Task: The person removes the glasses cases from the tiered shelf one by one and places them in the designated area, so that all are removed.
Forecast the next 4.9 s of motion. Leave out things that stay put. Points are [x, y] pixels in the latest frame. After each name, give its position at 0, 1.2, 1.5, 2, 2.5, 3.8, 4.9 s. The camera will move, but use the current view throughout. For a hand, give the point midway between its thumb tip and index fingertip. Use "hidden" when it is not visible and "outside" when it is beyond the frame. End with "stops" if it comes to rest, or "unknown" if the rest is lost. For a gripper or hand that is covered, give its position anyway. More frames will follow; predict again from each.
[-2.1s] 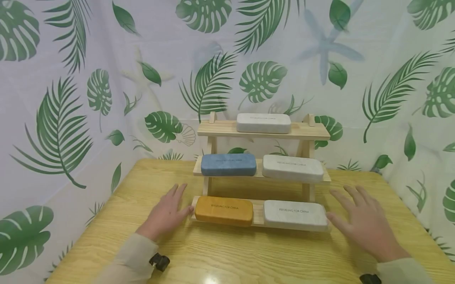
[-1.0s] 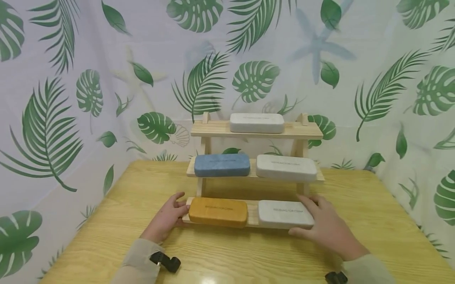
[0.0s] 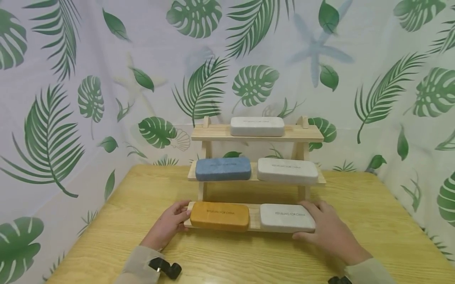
white glasses case: [289, 217] [324, 225] [339, 217] [348, 207] [345, 195] stops
right hand: [296, 211] [327, 216] [341, 211] [349, 201] [345, 191] [345, 189] [349, 185]

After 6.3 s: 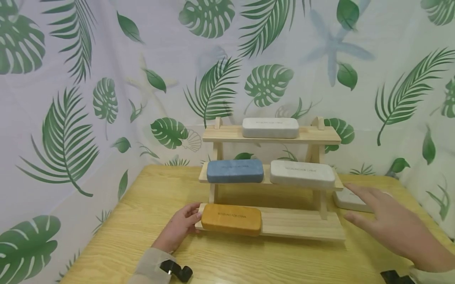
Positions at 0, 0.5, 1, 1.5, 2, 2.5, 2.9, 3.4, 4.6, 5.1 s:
orange glasses case: [232, 219] [232, 219] [232, 219] [232, 219] [232, 219] [230, 218] [231, 219] [230, 224] [294, 232] [337, 228]
right hand: [339, 192] [301, 209] [270, 213] [256, 214] [245, 211] [242, 212] [243, 216] [243, 218] [301, 224] [338, 222]

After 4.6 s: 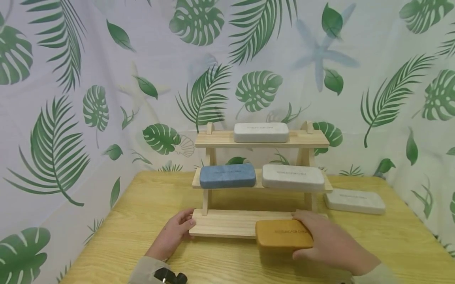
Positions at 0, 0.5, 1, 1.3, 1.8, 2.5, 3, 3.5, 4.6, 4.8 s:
orange glasses case: [287, 234] [328, 229] [356, 218] [360, 219] [357, 215] [353, 209] [352, 207] [364, 207] stops
right hand: [293, 226] [329, 223] [356, 214] [360, 215] [354, 211] [350, 204] [351, 203] [346, 195] [317, 178] [311, 177]

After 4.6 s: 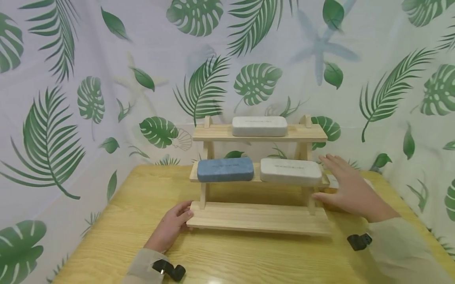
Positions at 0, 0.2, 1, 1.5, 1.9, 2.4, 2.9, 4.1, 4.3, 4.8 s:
white glasses case: [291, 171] [291, 171] [291, 171] [289, 171] [289, 173] [289, 175] [297, 183] [338, 201] [347, 203] [362, 212]
right hand: [315, 172] [309, 172] [293, 165] [293, 167] [291, 171] [292, 174] [298, 179] [337, 196] [345, 198] [360, 206]

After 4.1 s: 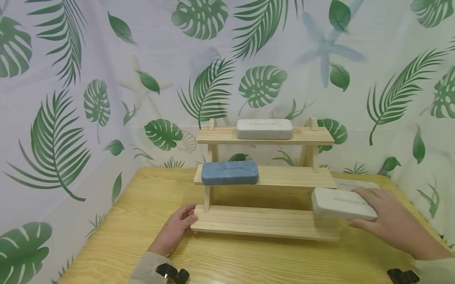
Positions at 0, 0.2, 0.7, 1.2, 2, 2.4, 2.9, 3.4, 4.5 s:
white glasses case: [346, 205] [355, 208] [371, 217] [368, 224] [362, 218] [363, 218] [362, 217] [371, 218] [371, 218]
right hand: [344, 200] [352, 203] [368, 211] [366, 215] [360, 211] [361, 211] [358, 209] [351, 197] [326, 184]

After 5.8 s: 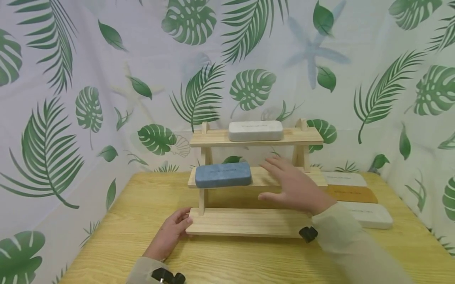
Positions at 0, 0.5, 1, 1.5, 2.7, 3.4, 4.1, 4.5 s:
blue glasses case: [223, 174] [223, 174] [223, 174] [223, 174] [223, 176] [225, 179] [229, 184] [237, 187]
right hand: [263, 176] [245, 171] [235, 172] [232, 173] [234, 175] [235, 177] [239, 182] [246, 184]

